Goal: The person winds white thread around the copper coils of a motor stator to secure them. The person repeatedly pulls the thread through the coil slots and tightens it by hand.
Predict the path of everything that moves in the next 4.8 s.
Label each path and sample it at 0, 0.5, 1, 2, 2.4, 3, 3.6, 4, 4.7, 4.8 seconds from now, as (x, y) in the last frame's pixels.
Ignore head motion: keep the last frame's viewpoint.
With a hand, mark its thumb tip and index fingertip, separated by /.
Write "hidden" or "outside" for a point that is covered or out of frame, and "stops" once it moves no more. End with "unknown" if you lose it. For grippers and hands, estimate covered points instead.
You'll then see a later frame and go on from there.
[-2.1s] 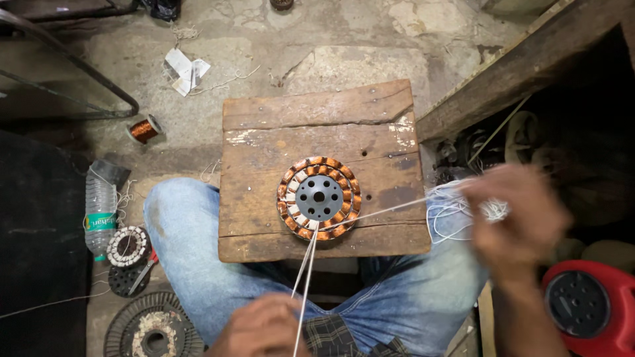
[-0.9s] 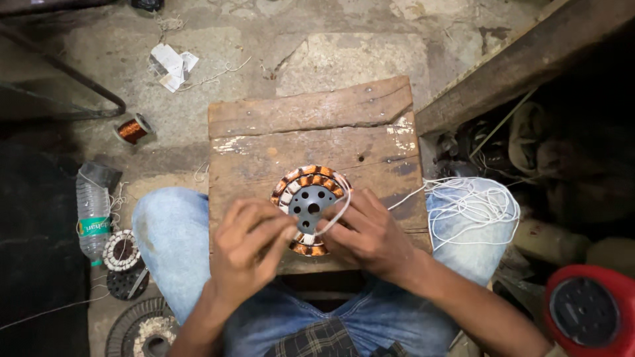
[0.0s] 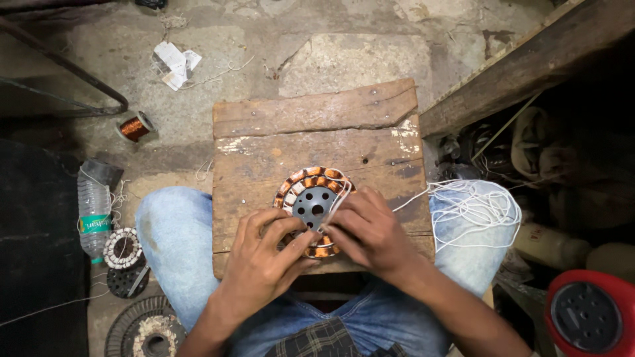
white thread: (339, 198) (345, 292) (330, 269) (316, 274) (325, 276) (370, 297) (310, 294) (325, 276) (423, 273) (434, 285)
left hand: (314, 263)/(314, 234) (311, 260)/(312, 231) (313, 262)/(312, 232) (308, 259)/(313, 235) (304, 257)/(318, 244) (331, 321)/(330, 305) (225, 328)/(226, 321) (276, 325)/(261, 272) (336, 338)/(331, 297) (343, 350)/(354, 319)
right hand: (327, 231)/(333, 220) (374, 295)/(369, 270) (327, 284)/(344, 258) (360, 307)/(355, 325) outside/(363, 354) (415, 283)/(413, 285) (407, 263)/(399, 262) (350, 301)/(351, 284) (356, 327)/(351, 318) (356, 341)/(360, 328)

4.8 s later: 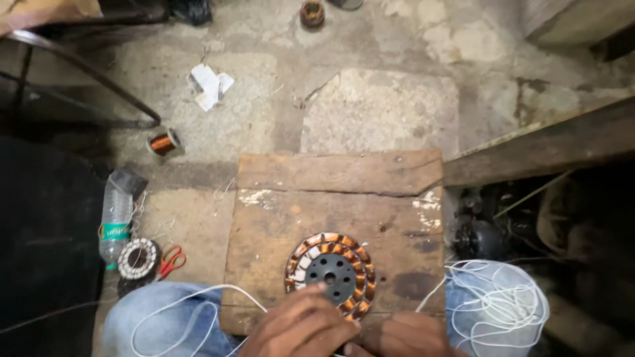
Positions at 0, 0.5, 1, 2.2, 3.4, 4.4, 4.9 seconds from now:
white thread: (432, 295) (267, 201) (274, 161) (273, 153) (249, 151) (318, 231) (294, 262)
left hand: (342, 352)/(354, 321) (98, 196)/(78, 177) (142, 154)/(157, 153) (101, 152)/(121, 168) (62, 166)/(83, 165) (293, 247)/(302, 245) (282, 238)/(288, 209)
right hand: (355, 348)/(360, 333) (421, 212)/(431, 200) (408, 173)/(410, 168) (435, 155)/(443, 153) (426, 144)/(433, 145) (336, 230)/(341, 220) (332, 245)/(335, 235)

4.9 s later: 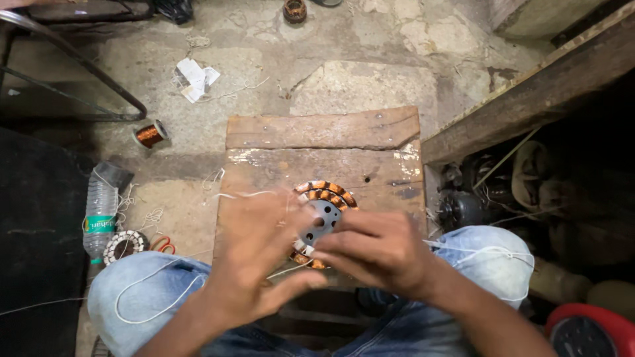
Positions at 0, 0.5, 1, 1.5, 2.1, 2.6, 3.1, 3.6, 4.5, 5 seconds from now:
white thread: (288, 270) (284, 182) (280, 161) (297, 214) (356, 260) (276, 290) (296, 277) (252, 219) (295, 272) (299, 269)
left hand: (275, 244)/(281, 214) (222, 213)/(174, 178) (139, 189)/(137, 182) (223, 229)/(236, 223) (313, 356)/(313, 343) (319, 352)/(327, 325) (332, 283)/(323, 265) (316, 253)/(310, 247) (290, 229)/(292, 221) (301, 240)/(298, 232)
right hand: (328, 251)/(331, 241) (365, 209)/(371, 199) (430, 149)/(437, 148) (372, 204)/(375, 195) (388, 185)/(378, 174) (373, 229)/(369, 216) (348, 269)/(342, 257) (347, 248)/(343, 234) (345, 223)/(341, 217) (342, 217)/(338, 209)

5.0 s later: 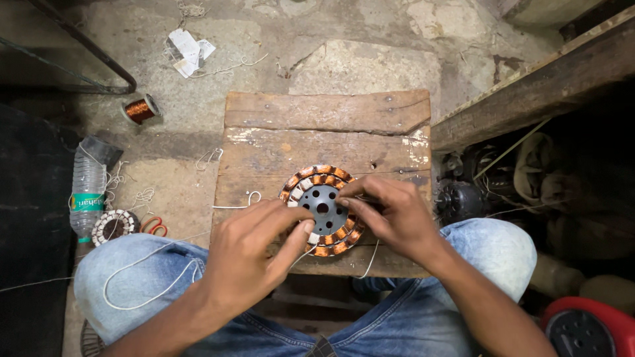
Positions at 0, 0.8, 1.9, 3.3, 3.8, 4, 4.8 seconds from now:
white thread: (303, 256) (255, 204) (295, 285) (358, 225) (404, 197) (344, 230) (312, 238)
left hand: (307, 227)/(304, 218) (319, 260)/(322, 252) (298, 335)/(298, 329) (311, 248)/(310, 248) (315, 255)/(310, 254) (312, 252)/(309, 253) (274, 224)/(264, 230)
right hand: (346, 205)/(343, 196) (342, 226)/(339, 214) (356, 305)/(337, 269) (403, 206)/(404, 174) (530, 117)/(564, 100) (387, 227)/(383, 206) (386, 235)/(374, 221)

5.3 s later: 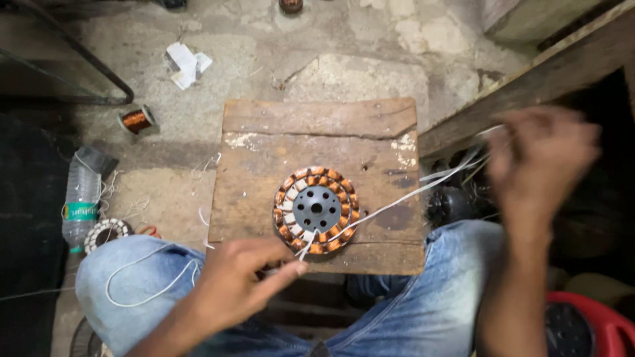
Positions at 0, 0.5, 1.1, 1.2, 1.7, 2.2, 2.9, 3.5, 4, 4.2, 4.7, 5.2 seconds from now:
white thread: (392, 204) (391, 214) (352, 233) (384, 212) (347, 233) (339, 231) (348, 233) (357, 226) (342, 231) (395, 200) (345, 241) (353, 223)
left hand: (302, 265)/(288, 262) (300, 265)/(290, 264) (299, 264)/(290, 263) (303, 268)/(293, 264) (302, 268)/(292, 266) (304, 267)/(294, 265) (300, 262)/(290, 261) (300, 263)/(291, 261) (303, 263)/(295, 261) (299, 263)/(293, 262) (297, 255)/(295, 252) (301, 257)/(297, 257)
right hand: (485, 136)/(492, 125) (532, 126)/(531, 125) (399, 240)/(401, 223) (491, 157)/(492, 155) (394, 232)/(392, 219) (382, 237)/(378, 220) (385, 231)/(385, 217) (404, 219)/(408, 204) (386, 240)/(380, 220) (494, 143)/(498, 142) (371, 258)/(369, 247) (388, 220)/(390, 190)

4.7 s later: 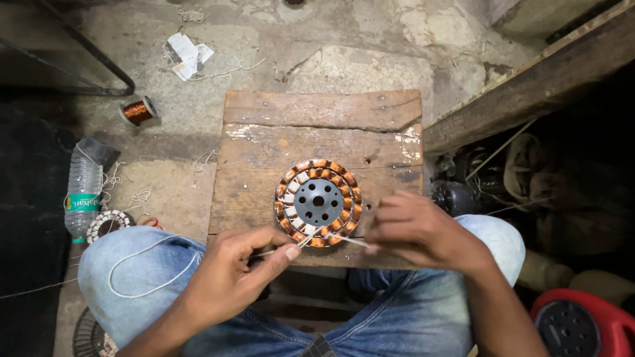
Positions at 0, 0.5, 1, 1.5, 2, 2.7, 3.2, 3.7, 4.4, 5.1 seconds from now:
white thread: (342, 238) (351, 220) (383, 202) (368, 212) (409, 195) (401, 223) (316, 248) (337, 221) (341, 207) (341, 203)
left hand: (294, 251)/(292, 248) (298, 253)/(294, 253) (299, 257)/(295, 254) (294, 257)/(290, 256) (296, 259)/(291, 258) (300, 262)/(298, 261) (305, 277)/(310, 280) (303, 192)/(309, 175) (302, 251)/(302, 224) (302, 252)/(302, 227)
right hand: (368, 255)/(367, 244) (386, 217)/(389, 186) (473, 145)/(489, 130) (459, 151)/(463, 148) (530, 135)/(538, 138) (496, 144)/(494, 147) (312, 262)/(305, 244) (317, 240)/(316, 234) (323, 228)/(324, 225) (320, 226)/(330, 222)

